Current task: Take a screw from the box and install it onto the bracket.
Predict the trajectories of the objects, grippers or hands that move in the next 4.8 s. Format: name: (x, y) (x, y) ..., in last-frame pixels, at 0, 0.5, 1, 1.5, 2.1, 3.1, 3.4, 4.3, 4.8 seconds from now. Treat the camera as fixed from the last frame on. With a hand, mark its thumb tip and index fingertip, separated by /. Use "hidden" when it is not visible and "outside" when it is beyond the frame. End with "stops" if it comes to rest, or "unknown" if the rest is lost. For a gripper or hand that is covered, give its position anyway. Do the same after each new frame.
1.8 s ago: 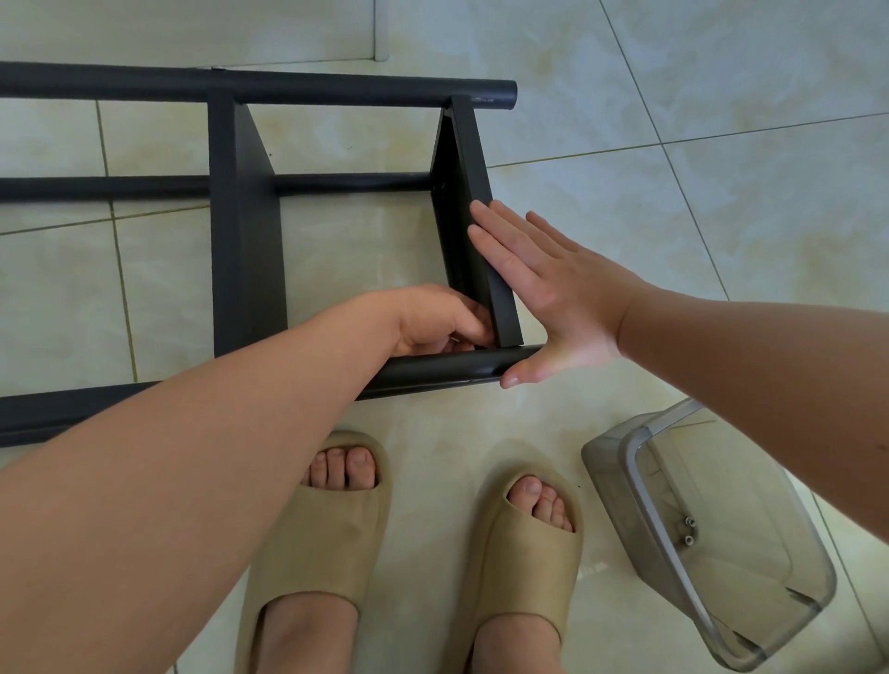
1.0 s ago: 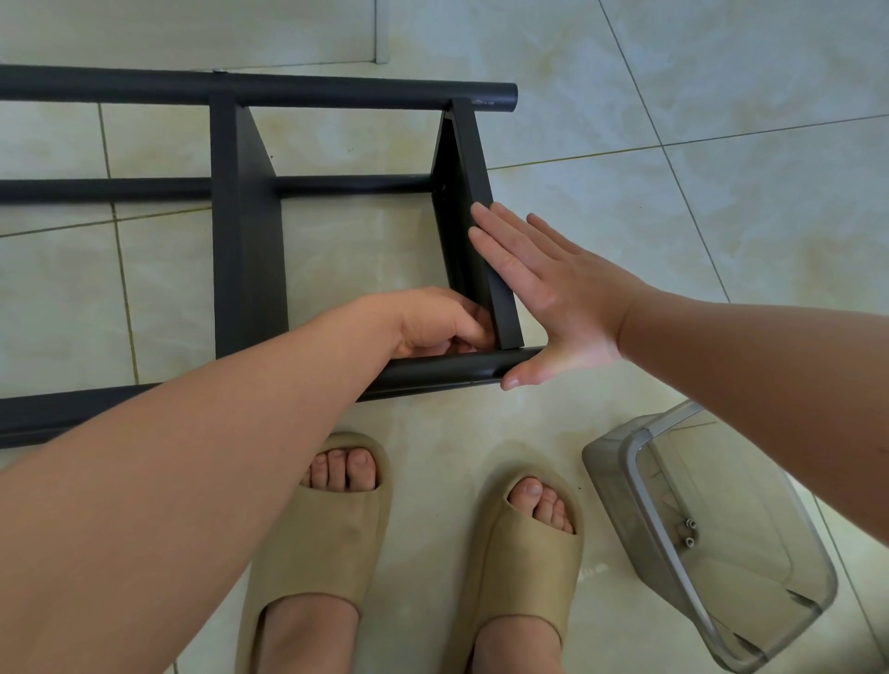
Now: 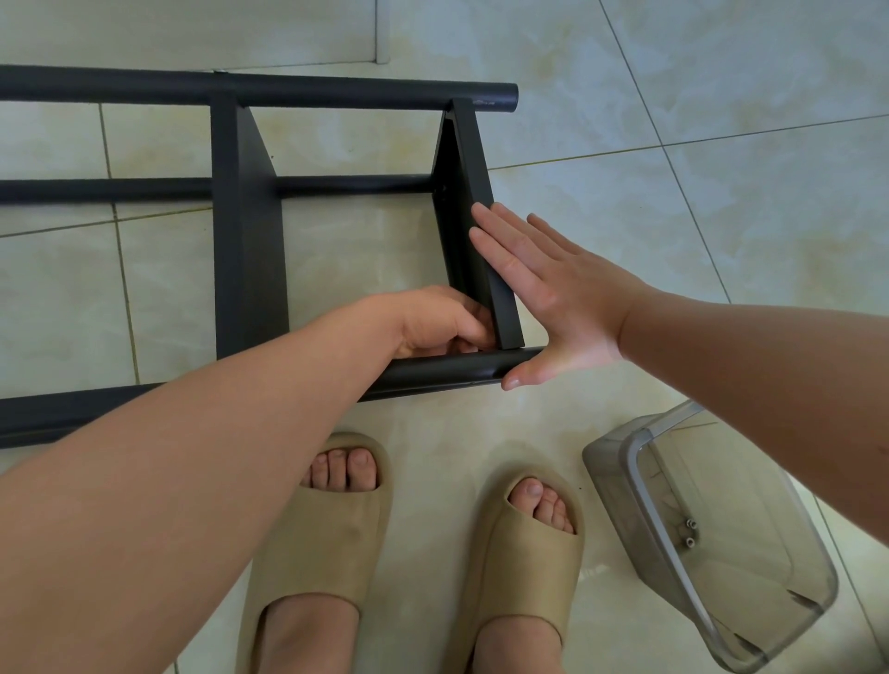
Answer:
black metal shelf rack: (251, 236) (259, 243) (227, 262) (252, 324) (267, 285) (224, 207) (224, 207) (224, 207) (238, 212)
small silver screw: hidden hidden hidden hidden hidden (694, 579) (694, 579) (852, 451) (876, 344)
left hand: (484, 352)/(495, 348) (435, 334)/(395, 378) (417, 369)/(377, 362) (427, 206)/(429, 187) (330, 47)/(349, 19) (682, 470)/(651, 403) (656, 429)/(635, 426) (692, 399)/(679, 392) (390, 313)/(430, 297)
right hand: (496, 382)/(475, 226) (490, 384)/(485, 254) (513, 410)/(495, 273) (544, 251)/(636, 73) (469, 170)/(518, 85) (717, 493)/(709, 471) (694, 557)/(674, 548) (826, 441)/(816, 438) (788, 323)/(764, 326)

